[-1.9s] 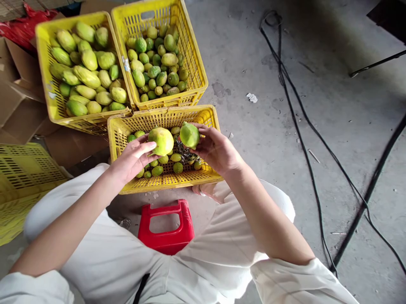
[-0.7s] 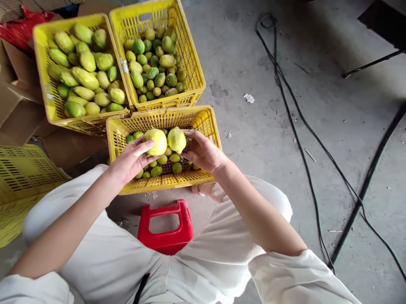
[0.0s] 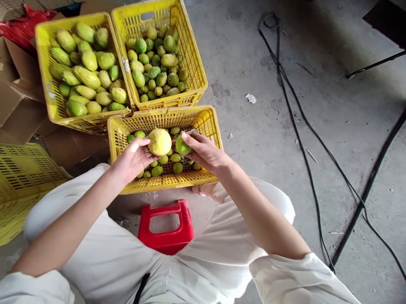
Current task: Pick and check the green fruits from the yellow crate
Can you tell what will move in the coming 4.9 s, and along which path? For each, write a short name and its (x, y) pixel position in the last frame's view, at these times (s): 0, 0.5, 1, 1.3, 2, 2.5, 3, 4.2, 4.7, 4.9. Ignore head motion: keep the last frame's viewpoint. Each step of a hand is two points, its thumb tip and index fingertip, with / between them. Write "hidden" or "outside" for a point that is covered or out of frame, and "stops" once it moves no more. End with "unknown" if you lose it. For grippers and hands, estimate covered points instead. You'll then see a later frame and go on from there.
small knobbly green lemon: (183, 145) (177, 140) (182, 139) (180, 138) (180, 137) (181, 135) (181, 135) (184, 135) (179, 138) (180, 138)
left hand: (152, 139)/(152, 136) (157, 139)/(157, 133) (155, 138)/(158, 134) (160, 140)/(160, 136) (154, 128)/(160, 129) (163, 138)/(161, 137) (162, 135)/(163, 137) (160, 133)/(161, 134) (163, 144)/(158, 132) (165, 146)/(158, 133)
right hand: (176, 133)/(179, 138) (176, 136)/(178, 134) (180, 131)/(176, 134) (181, 127)/(177, 134) (184, 130)/(178, 133) (181, 136)/(182, 127) (182, 130)/(181, 128) (181, 140)/(187, 126) (180, 137)/(182, 132) (181, 135)/(182, 131)

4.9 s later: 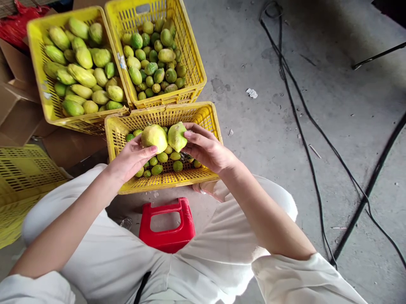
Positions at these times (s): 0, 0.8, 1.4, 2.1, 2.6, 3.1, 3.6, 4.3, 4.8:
left hand: (162, 146)/(155, 132) (158, 139)/(153, 136) (158, 137)/(155, 137) (150, 136)/(150, 131) (153, 132)/(152, 131) (153, 129)/(152, 133) (154, 128)/(149, 129) (156, 134)/(151, 135) (152, 138)/(156, 135)
right hand: (178, 134)/(179, 129) (177, 132)/(178, 129) (175, 137)/(175, 133) (173, 134)/(177, 132) (170, 144)/(173, 133) (173, 134)/(175, 133) (174, 130)/(174, 132) (178, 129)/(173, 131) (172, 134)/(177, 134)

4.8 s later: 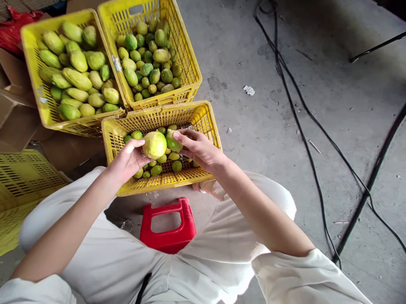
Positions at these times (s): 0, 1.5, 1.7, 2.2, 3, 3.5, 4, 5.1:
large yellow-green lemon: (154, 144) (146, 141) (148, 142) (153, 140) (151, 140) (154, 140) (146, 142) (139, 154)
left hand: (147, 140)/(151, 137) (156, 140)/(151, 136) (155, 140)/(150, 136) (152, 136)/(145, 136) (154, 138)/(149, 136) (147, 135)/(150, 133) (151, 138)/(147, 137) (127, 149)/(121, 152)

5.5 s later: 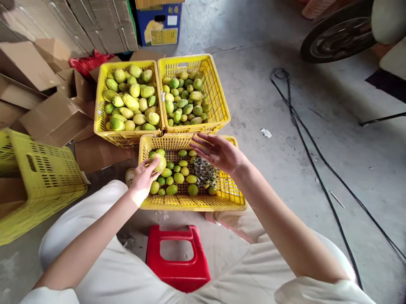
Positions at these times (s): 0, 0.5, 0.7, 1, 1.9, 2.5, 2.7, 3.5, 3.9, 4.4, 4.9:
large yellow-green lemon: (157, 163) (141, 148) (125, 128) (128, 127) (135, 126) stops
large green and yellow lemon: hidden hidden hidden hidden hidden hidden hidden (176, 169) (187, 175) (193, 167) (200, 157)
small dark green lemon: hidden hidden hidden hidden hidden hidden hidden (195, 166) (211, 174) (212, 166) (222, 158)
left hand: (161, 158)/(156, 159) (140, 141)/(138, 141) (114, 125)/(125, 122) (95, 120)/(118, 112) (167, 177)/(161, 173) (172, 180)/(166, 171) (173, 178)/(166, 170) (181, 174)/(175, 165) (189, 175)/(185, 171) (195, 168)/(193, 155) (198, 153)/(196, 150)
right hand: (204, 135)/(199, 133) (213, 166)/(209, 164) (212, 167)/(209, 166) (216, 168)/(213, 167) (190, 159)/(190, 159) (171, 167)/(171, 161) (170, 170)/(170, 164) (192, 166)/(195, 162) (216, 173)/(206, 162) (216, 158)/(210, 159) (228, 151)/(220, 153)

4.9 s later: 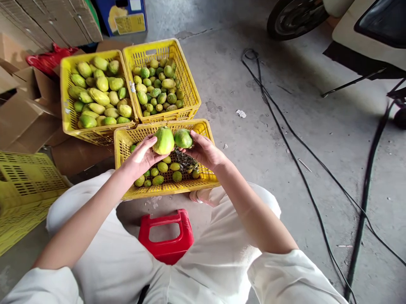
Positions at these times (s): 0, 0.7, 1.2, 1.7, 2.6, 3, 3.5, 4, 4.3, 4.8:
left hand: (160, 137)/(161, 135) (164, 142)/(160, 138) (170, 144)/(161, 140) (158, 137)/(158, 139) (162, 136)/(161, 139) (162, 136)/(162, 139) (163, 134)/(160, 138) (168, 138)/(162, 141) (168, 143)/(161, 143) (167, 142)/(163, 141)
right hand: (184, 131)/(183, 135) (180, 131)/(179, 134) (177, 141)/(183, 138) (181, 134)/(182, 136) (178, 137)/(178, 135) (178, 136)/(178, 139) (180, 137)/(185, 136) (177, 142)/(182, 137) (179, 139)/(182, 135) (181, 135)/(184, 134)

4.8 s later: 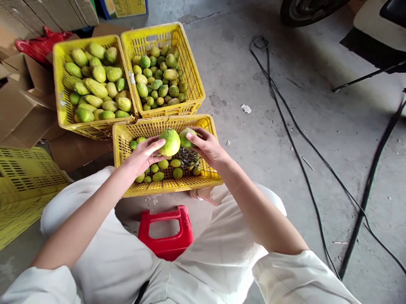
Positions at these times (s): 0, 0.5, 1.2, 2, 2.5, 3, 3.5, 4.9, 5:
large green and yellow lemon: (169, 143) (163, 143) (165, 139) (168, 139) (164, 139) stops
left hand: (168, 140)/(164, 139) (169, 140)/(164, 137) (161, 130)/(160, 133) (167, 133)/(165, 137) (162, 129)/(165, 132) (165, 135)/(165, 133) (157, 130)/(162, 131) (167, 138)/(165, 134) (168, 139)/(165, 135)

